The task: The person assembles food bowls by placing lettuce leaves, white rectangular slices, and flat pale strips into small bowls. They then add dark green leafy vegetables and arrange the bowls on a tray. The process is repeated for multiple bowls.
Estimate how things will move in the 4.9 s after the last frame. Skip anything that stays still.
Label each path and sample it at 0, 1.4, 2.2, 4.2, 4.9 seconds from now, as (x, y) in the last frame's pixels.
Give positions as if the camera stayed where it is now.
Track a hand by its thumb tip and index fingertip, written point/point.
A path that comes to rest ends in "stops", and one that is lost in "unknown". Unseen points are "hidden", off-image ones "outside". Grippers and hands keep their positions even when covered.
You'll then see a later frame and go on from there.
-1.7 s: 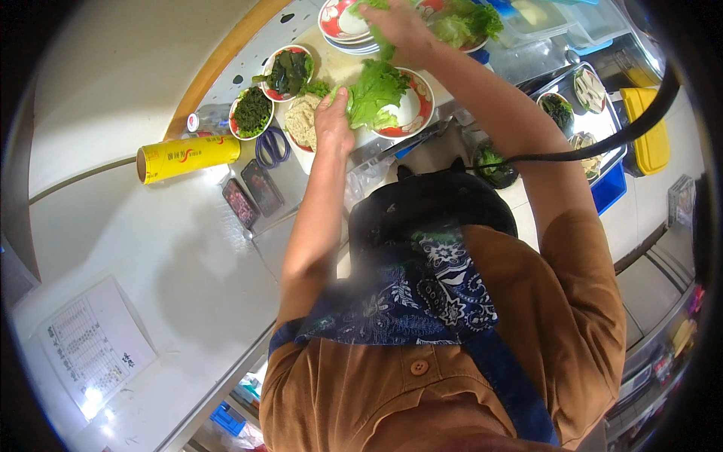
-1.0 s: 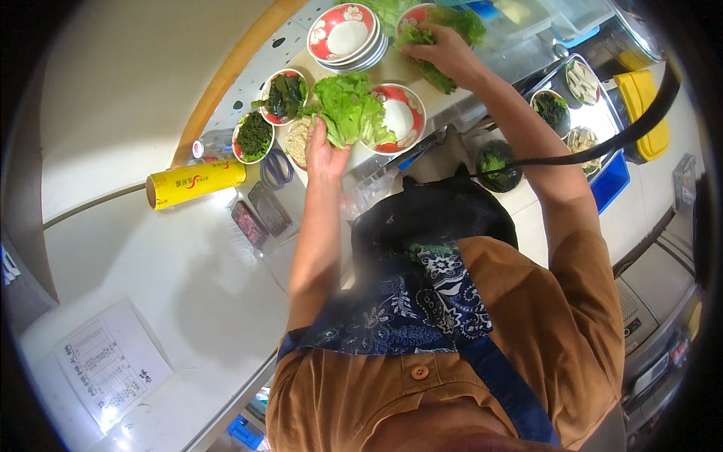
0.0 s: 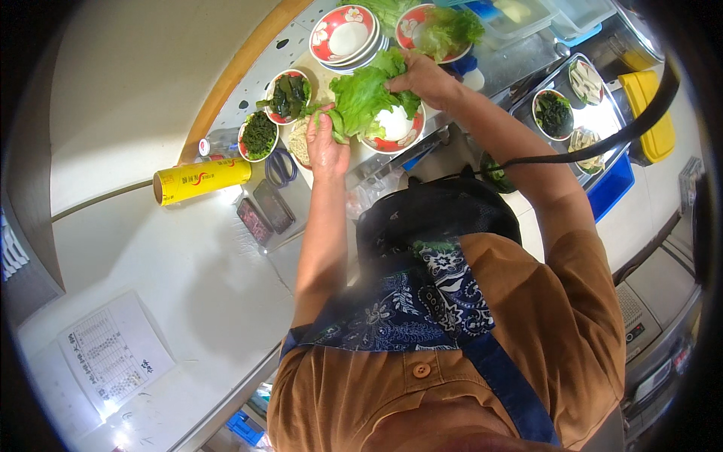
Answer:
bunch of green lettuce leaves: (355, 108) (381, 115) (375, 112) (385, 108) (374, 109)
left hand: (322, 113)/(328, 106) (366, 102)/(368, 96) (357, 108)/(362, 101) (399, 146)/(392, 126) (399, 155)/(383, 125)
right hand: (382, 85)/(371, 67) (390, 42)/(393, 26) (426, 49)/(415, 26) (414, 123)/(416, 121) (408, 126)/(391, 113)

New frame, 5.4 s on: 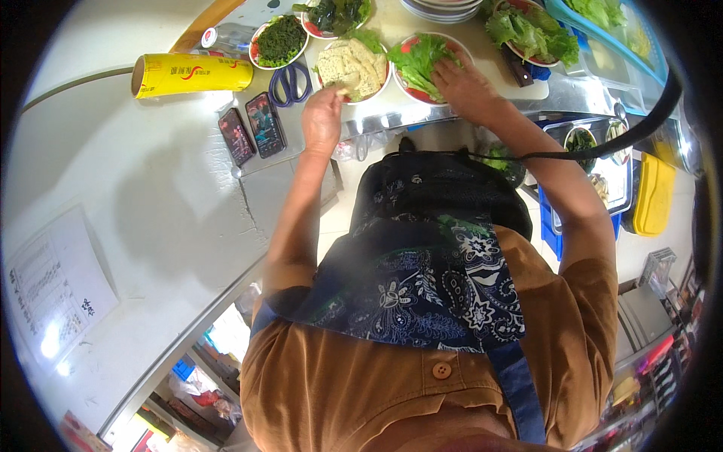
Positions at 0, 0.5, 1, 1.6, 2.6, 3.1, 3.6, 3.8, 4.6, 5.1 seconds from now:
bunch of green lettuce leaves: (423, 64) (429, 49) (442, 68) (433, 67) stops
pale rectangular tofu slice: (342, 87) (412, 76) (430, 51) (431, 48) hidden hidden (434, 44) stops
pale rectangular tofu slice: hidden hidden hidden (336, 74) (411, 59) stops
pale rectangular tofu slice: hidden hidden hidden hidden hidden (356, 78) (357, 81) (357, 82) (433, 58) (442, 59)
pale rectangular tofu slice: hidden hidden hidden hidden hidden (343, 62) (336, 67) (334, 71) (364, 74) (391, 64)
left hand: (340, 96)/(339, 88) (396, 74)/(404, 72) (455, 113)/(446, 71) (335, 81)/(331, 58) (345, 72)/(341, 56) (333, 66)/(324, 52) (333, 66)/(326, 64) (332, 65)/(330, 64) (358, 69)/(356, 64) (387, 63)/(383, 49)
right hand: (450, 92)/(436, 70) (432, 89)/(431, 66) (445, 49)/(443, 40) (448, 46)/(448, 31) (422, 58)/(422, 49) (434, 56)/(438, 46) (424, 78)/(425, 67) (372, 91)/(375, 75) (448, 59)/(450, 49) (449, 54)/(453, 46)

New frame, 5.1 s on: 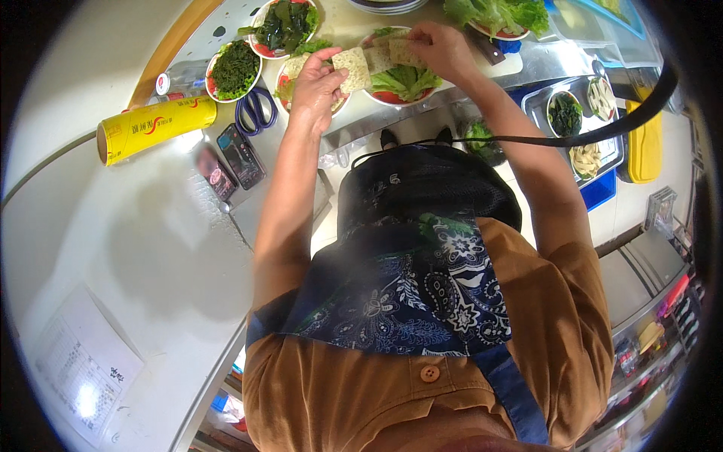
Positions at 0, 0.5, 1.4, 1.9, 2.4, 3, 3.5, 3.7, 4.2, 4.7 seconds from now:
pale rectangular tofu slice: (351, 70) (389, 89) (385, 68) (385, 68) (385, 68) (385, 68) hidden hidden hidden hidden
pale rectangular tofu slice: hidden (320, 86) (325, 90) (409, 80) (417, 65) stops
pale rectangular tofu slice: hidden (307, 68) (307, 68) (307, 68) (306, 70) (304, 72) (341, 78) (348, 91) (375, 105) (367, 81)
pale rectangular tofu slice: hidden hidden hidden hidden hidden (304, 74) (357, 78) (351, 89) (362, 94) (310, 79)
left hand: (347, 69)/(340, 56) (376, 84)/(379, 72) (323, 91)/(316, 87) (394, 93)/(392, 79) (308, 71)/(310, 52) (291, 83)/(284, 78) (334, 105)/(321, 89) (347, 105)/(329, 82) (360, 102)/(352, 97) (293, 84)/(292, 83)
right hand: (411, 45)/(413, 35) (400, 85)/(384, 68) (409, 57)/(406, 45) (416, 70)/(413, 66) (435, 62)/(444, 51) (406, 70)/(408, 66) (344, 91)/(338, 77) (359, 104)/(351, 79) (369, 103)/(365, 96) (371, 78)/(367, 63)

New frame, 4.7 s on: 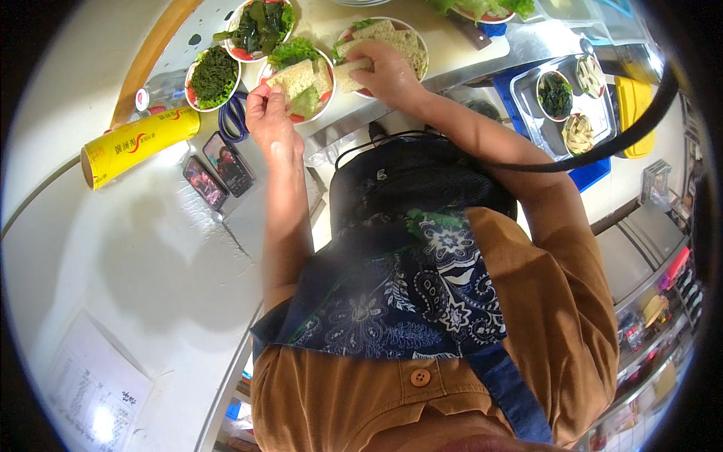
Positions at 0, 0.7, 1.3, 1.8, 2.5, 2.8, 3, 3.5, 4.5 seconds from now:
pale rectangular tofu slice: (291, 80) (381, 89) (382, 79) (392, 78) (392, 78) (392, 78) (392, 78) (392, 78) hidden
pale rectangular tofu slice: (322, 77) (322, 77) (320, 76) (318, 76) (380, 78) (414, 78) (409, 76) (430, 65) (423, 55)
left hand: (275, 85)/(274, 85) (360, 89)/(356, 78) (350, 82)/(357, 67) (313, 84)/(307, 61) (366, 85)/(357, 74) (350, 83)/(346, 68) (353, 78)/(349, 61) (377, 83)/(379, 62) (357, 72)/(364, 60)
right hand: (356, 73)/(350, 58) (393, 84)/(387, 72) (392, 68)/(393, 58) (422, 65)/(420, 52) (400, 79)/(394, 68) (419, 72)/(415, 65) (416, 69)/(411, 60) (435, 58)/(429, 51) (429, 43)/(422, 38)

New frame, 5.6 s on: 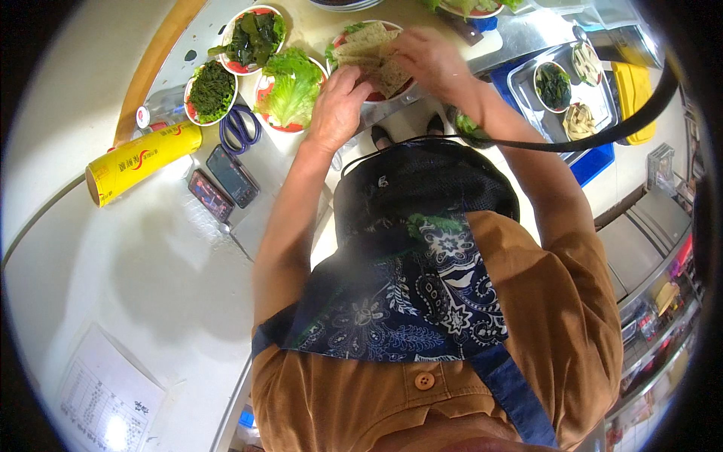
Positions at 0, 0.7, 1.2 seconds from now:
large red and white floral bowl: (373, 61) (363, 62) (559, 83)
left hand: (360, 96)/(369, 84) (320, 88)/(303, 63) (321, 89)/(310, 71)
right hand: (401, 57)/(396, 47) (391, 76)/(385, 46) (574, 120)/(574, 89)

